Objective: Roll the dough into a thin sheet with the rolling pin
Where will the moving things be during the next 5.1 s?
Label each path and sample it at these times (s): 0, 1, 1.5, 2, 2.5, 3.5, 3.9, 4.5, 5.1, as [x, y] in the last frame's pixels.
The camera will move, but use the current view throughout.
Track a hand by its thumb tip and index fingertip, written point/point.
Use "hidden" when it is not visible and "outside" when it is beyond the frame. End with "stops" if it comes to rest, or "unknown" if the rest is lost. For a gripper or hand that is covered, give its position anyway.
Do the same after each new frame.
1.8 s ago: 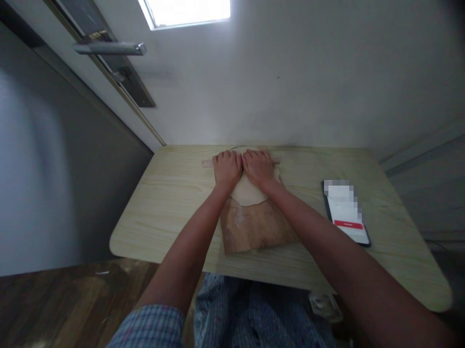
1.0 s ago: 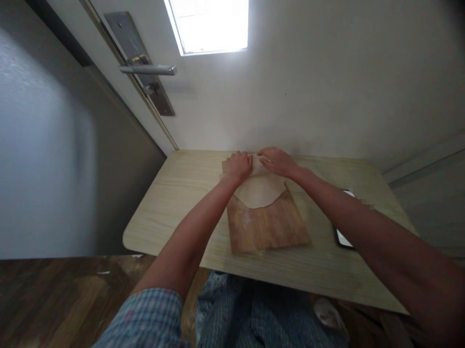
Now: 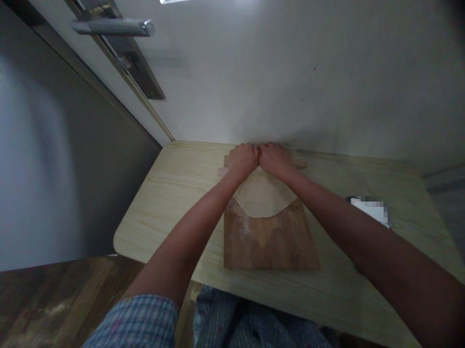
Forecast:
wooden rolling pin: [262, 168] [264, 178] [262, 171] [261, 166] [263, 170] [261, 164] [260, 167] [263, 177] [262, 181]
left hand: [257, 147]/[251, 153] [260, 166]/[256, 154] [257, 154]/[251, 149] [254, 144]/[252, 148] [255, 151]/[252, 151] [255, 142]/[250, 141] [254, 148]/[250, 148] [258, 171]/[253, 168] [250, 176]/[245, 159]
right hand: [261, 153]/[260, 153] [263, 167]/[261, 159] [261, 158]/[259, 156] [260, 149]/[258, 151] [258, 154]/[258, 157] [258, 147]/[258, 150] [258, 151]/[260, 153] [264, 173]/[263, 167] [271, 175]/[271, 165]

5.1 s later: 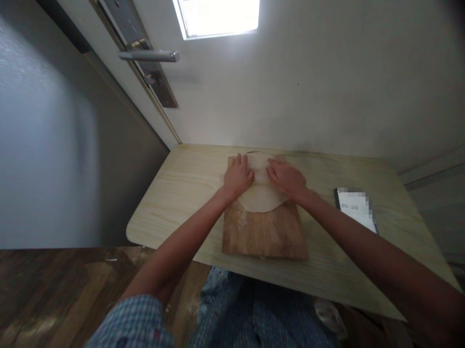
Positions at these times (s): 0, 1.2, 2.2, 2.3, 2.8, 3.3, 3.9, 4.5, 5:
wooden rolling pin: [260, 176] [260, 179] [258, 171] [258, 174] [260, 190] [269, 205] [272, 240] [273, 239] [275, 256]
flat sheet of dough: [261, 183] [261, 183] [261, 183] [261, 183] [261, 183] [260, 176] [259, 180] [267, 166] [266, 198]
left hand: [250, 171]/[245, 158] [247, 167]/[245, 157] [247, 164]/[241, 160] [248, 167]/[241, 165] [251, 188]/[246, 182] [269, 196]/[270, 177] [267, 212]/[270, 198] [268, 158]/[262, 168] [272, 216]/[277, 197]
right hand: [268, 169]/[268, 163] [266, 168]/[267, 161] [264, 164]/[267, 158] [265, 167]/[267, 161] [266, 193]/[267, 183] [277, 210]/[274, 203] [293, 241]/[284, 232] [287, 242]/[280, 232] [296, 256]/[285, 245]

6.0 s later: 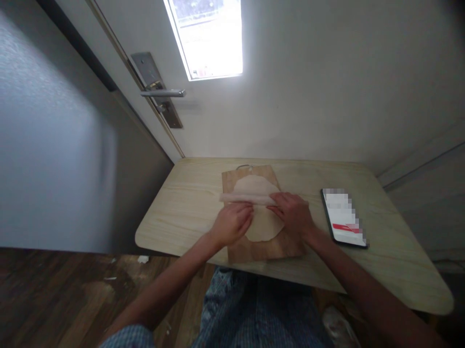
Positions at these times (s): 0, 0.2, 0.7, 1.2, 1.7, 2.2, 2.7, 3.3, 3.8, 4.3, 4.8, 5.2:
wooden rolling pin: [262, 199] [257, 200] [257, 197] [257, 200] [257, 201] [256, 200] [254, 196] [257, 200] [255, 192] [255, 189] [254, 193] [255, 189]
left hand: [252, 216]/[254, 212] [241, 190]/[240, 186] [241, 187]/[237, 173] [236, 188]/[229, 179] [236, 188]/[227, 183] [233, 185]/[224, 182] [232, 180]/[225, 180] [232, 191]/[227, 186] [230, 177]/[224, 177] [231, 175]/[224, 174] [232, 179]/[227, 175] [232, 174]/[223, 172]
right hand: [268, 207]/[271, 200] [263, 203]/[264, 198] [270, 184]/[273, 179] [270, 187]/[277, 179] [268, 187]/[280, 189] [268, 184]/[275, 172] [271, 180]/[277, 173] [276, 187]/[279, 173] [268, 176]/[275, 165] [270, 172]/[278, 167] [267, 177]/[273, 165] [265, 171]/[275, 160]

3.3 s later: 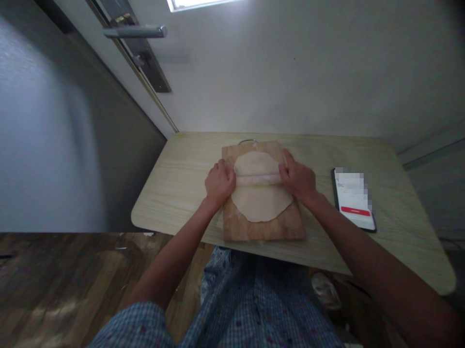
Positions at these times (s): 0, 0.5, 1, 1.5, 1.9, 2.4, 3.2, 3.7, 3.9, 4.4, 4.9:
wooden rolling pin: [258, 180] [256, 172] [256, 168] [255, 172] [256, 168] [255, 169] [259, 182] [259, 179] [258, 176] [258, 173] [258, 180]
wooden cutting board with metal handle: [259, 190] [259, 187] [259, 186] [258, 188] [260, 189] [260, 188] [261, 200] stops
left hand: [230, 170]/[225, 164] [228, 154]/[221, 154] [230, 152]/[221, 151] [231, 156]/[225, 153] [231, 151]/[220, 149] [229, 154]/[220, 153] [230, 171]/[223, 167] [229, 165]/[223, 162] [230, 158]/[222, 157] [231, 154]/[224, 155] [231, 168]/[227, 158]
right hand: [280, 166]/[284, 149] [272, 153]/[280, 141] [274, 148]/[283, 143] [271, 154]/[278, 140] [268, 147]/[281, 134] [273, 148]/[283, 135] [284, 164]/[289, 155] [286, 160]/[287, 151] [283, 156]/[285, 148] [278, 150]/[283, 153] [282, 165]/[284, 151]

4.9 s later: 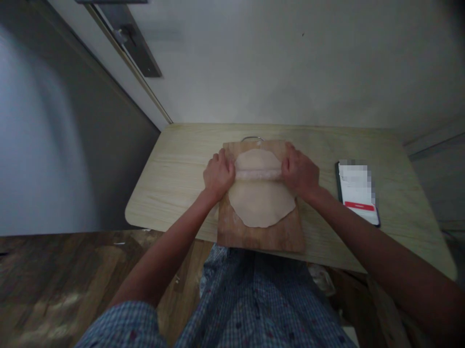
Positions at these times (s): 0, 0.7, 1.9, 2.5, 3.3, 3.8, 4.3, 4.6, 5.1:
wooden rolling pin: [259, 175] [258, 175] [258, 161] [258, 171] [259, 169] [259, 165] [260, 159] [259, 158] [257, 165]
left hand: [230, 162]/[226, 151] [236, 162]/[231, 147] [240, 134]/[234, 135] [237, 159]/[235, 148] [241, 153]/[236, 142] [244, 147]/[238, 142] [243, 133]/[236, 137] [241, 130]/[236, 137] [239, 153]/[237, 153]
right hand: [285, 158]/[287, 143] [273, 161]/[275, 145] [271, 134]/[276, 134] [275, 158]/[275, 152] [271, 153]/[272, 141] [268, 145]/[273, 140] [267, 134]/[276, 138] [268, 130]/[275, 138] [270, 153]/[274, 154]

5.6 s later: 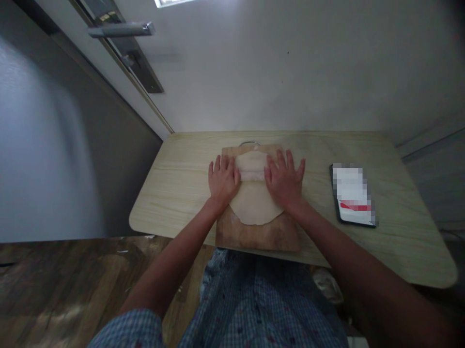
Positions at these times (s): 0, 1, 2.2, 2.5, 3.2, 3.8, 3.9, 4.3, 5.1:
wooden rolling pin: [254, 175] [253, 163] [251, 159] [251, 160] [253, 158] [252, 152] [252, 152] [253, 148] [250, 159]
left hand: [237, 170]/[234, 158] [242, 149]/[235, 147] [234, 143]/[231, 147] [235, 147]/[232, 149] [239, 145]/[236, 149] [237, 132]/[233, 141] [237, 130]/[232, 139] [237, 124]/[233, 132] [238, 151]/[235, 147]
right hand: [266, 169]/[267, 157] [259, 146]/[264, 144] [259, 140]/[266, 144] [261, 149]/[265, 149] [261, 143]/[264, 148] [258, 127]/[264, 137] [257, 126]/[263, 135] [258, 121]/[262, 130] [259, 149]/[259, 147]

